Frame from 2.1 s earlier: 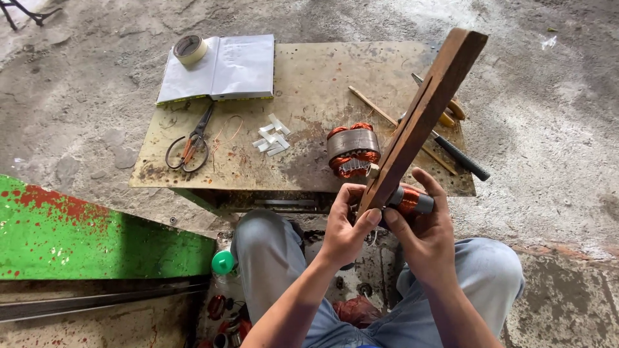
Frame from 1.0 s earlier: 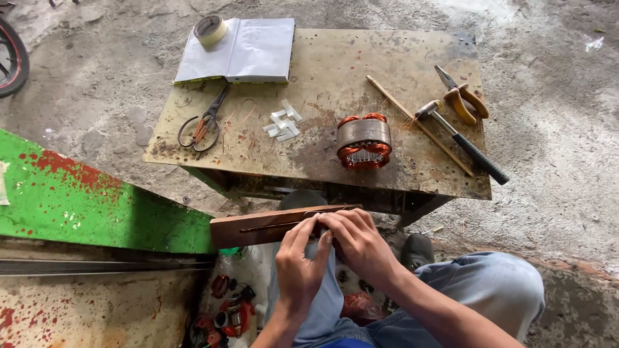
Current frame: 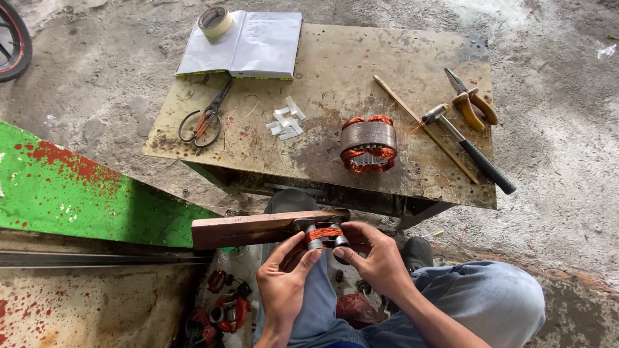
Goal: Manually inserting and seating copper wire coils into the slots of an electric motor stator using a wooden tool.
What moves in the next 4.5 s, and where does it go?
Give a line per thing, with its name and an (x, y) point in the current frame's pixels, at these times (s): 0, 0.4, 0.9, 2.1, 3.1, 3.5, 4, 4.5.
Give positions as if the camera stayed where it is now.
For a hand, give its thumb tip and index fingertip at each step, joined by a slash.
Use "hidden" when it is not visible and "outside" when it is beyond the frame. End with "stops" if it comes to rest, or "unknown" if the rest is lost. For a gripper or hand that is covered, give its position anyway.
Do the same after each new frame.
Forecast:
wooden coil winding jig with two pegs: (271, 228) (271, 229) (268, 230) (253, 233) (256, 230) (210, 138) (213, 106) (205, 143)
small copper wire coil: (324, 233) (324, 235) (327, 243) (310, 239) (353, 225) (403, 203) (439, 203) (429, 201)
left hand: (318, 253)/(302, 233) (319, 255)/(305, 240) (320, 255)/(311, 250) (311, 244)/(306, 238) (298, 246)/(292, 223) (198, 127)/(182, 126) (224, 104)/(194, 89) (331, 208)/(338, 208)
right hand: (334, 251)/(341, 225) (335, 251)/(342, 232) (334, 251)/(345, 241) (322, 254)/(319, 246) (350, 248)/(345, 243) (396, 215)/(386, 225) (442, 209)/(430, 217) (434, 206)/(421, 211)

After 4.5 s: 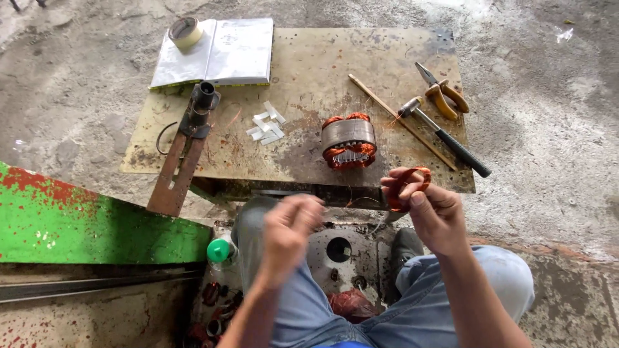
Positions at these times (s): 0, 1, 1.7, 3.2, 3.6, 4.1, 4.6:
small copper wire coil: (408, 189) (356, 220) (353, 228) (379, 228) (390, 202) (363, 190) (365, 181)
left hand: (315, 205)/(322, 205) (353, 232)/(358, 218) (334, 247)/(339, 242) (347, 230)/(348, 227) (345, 211)/(346, 206) (356, 180)/(356, 178) (361, 194)/(359, 184)
right hand: (414, 193)/(402, 199) (358, 233)/(349, 239) (356, 248)/(350, 245) (377, 242)/(371, 252) (387, 221)/(384, 231) (369, 210)/(364, 205) (362, 201)/(358, 191)

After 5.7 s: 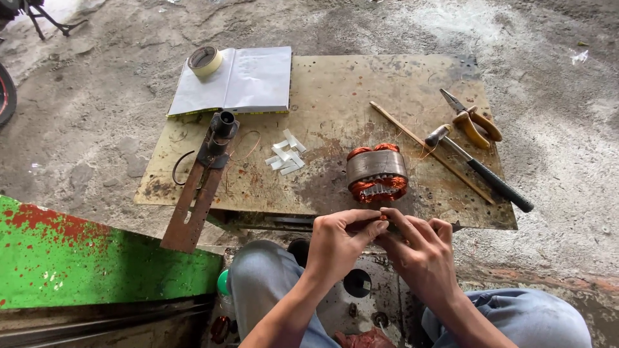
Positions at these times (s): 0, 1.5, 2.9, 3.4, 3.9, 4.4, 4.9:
small copper wire coil: (383, 220) (402, 236) (397, 239) (392, 235) (411, 213) (410, 211) (397, 205)
left hand: (387, 227)/(384, 210) (399, 222)/(400, 218) (396, 224)/(402, 224) (387, 223)/(394, 222) (378, 223)/(384, 193) (382, 216)/(388, 208) (377, 155)/(373, 128)
right hand: (379, 241)/(376, 231) (404, 253)/(397, 236) (411, 236)/(396, 225) (389, 245)/(402, 255) (413, 220)/(405, 226) (406, 221)/(399, 226) (395, 220)/(395, 217)

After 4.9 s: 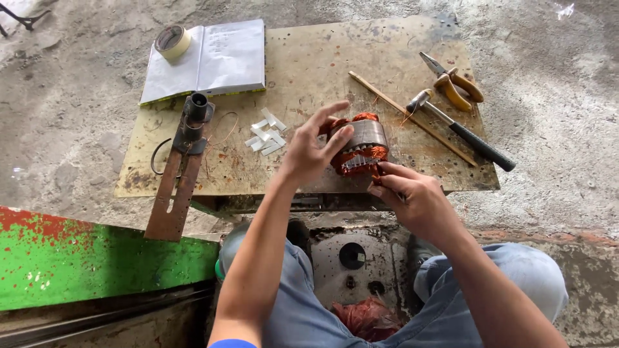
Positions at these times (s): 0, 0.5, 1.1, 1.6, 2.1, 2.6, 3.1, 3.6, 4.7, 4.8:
motor stator with copper windings: (359, 144) (349, 149) (348, 151) (347, 149) (339, 162) stops
left hand: (351, 126)/(346, 99) (320, 118)/(329, 123) (360, 160)/(356, 154) (364, 156)/(356, 151) (338, 161)/(341, 149) (324, 160)/(325, 163) (324, 160)/(323, 163) (327, 160)/(329, 162) stops
right hand: (375, 191)/(376, 189) (368, 176)/(373, 175) (366, 174)/(372, 175) (368, 171)/(371, 170) (366, 174)/(369, 173) (365, 173)/(369, 174) (373, 173)/(377, 168) (368, 173)/(373, 175) stops

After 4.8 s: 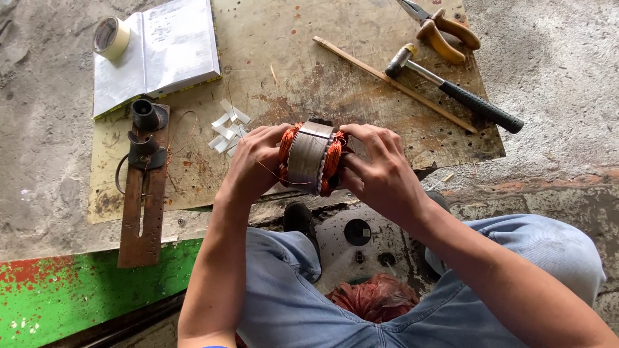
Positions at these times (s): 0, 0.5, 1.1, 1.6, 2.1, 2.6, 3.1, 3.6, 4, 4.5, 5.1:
left hand: (292, 157)/(296, 157) (300, 156)/(298, 157) (293, 156)/(291, 158) (290, 149)/(284, 159) (285, 148)/(278, 161) (288, 152)/(284, 163) (295, 154)/(289, 161) stops

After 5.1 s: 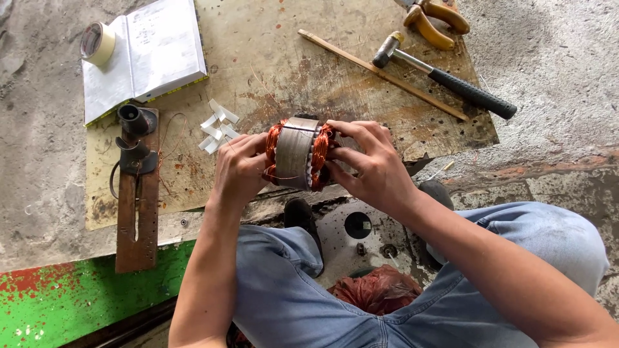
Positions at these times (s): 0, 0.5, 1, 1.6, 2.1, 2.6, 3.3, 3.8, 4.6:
motor stator with copper windings: (297, 153) (299, 151) (298, 152) (298, 152) (299, 150) (303, 139) (300, 139) (303, 134) (303, 134)
left hand: (285, 157)/(279, 157) (284, 157)/(279, 158) (281, 154)/(275, 158) (272, 154)/(271, 161) (271, 161)/(271, 163) (294, 171)/(283, 157) (270, 177)/(274, 133) (244, 155)/(236, 138) (254, 182)/(242, 178)
right hand: (329, 163)/(330, 157) (329, 160)/(330, 155) (337, 166)/(336, 164) (338, 170)/(333, 165) (335, 161)/(334, 156) (332, 161)/(332, 155) (336, 174)/(332, 164) (374, 137)/(353, 119) (353, 151)/(353, 138)

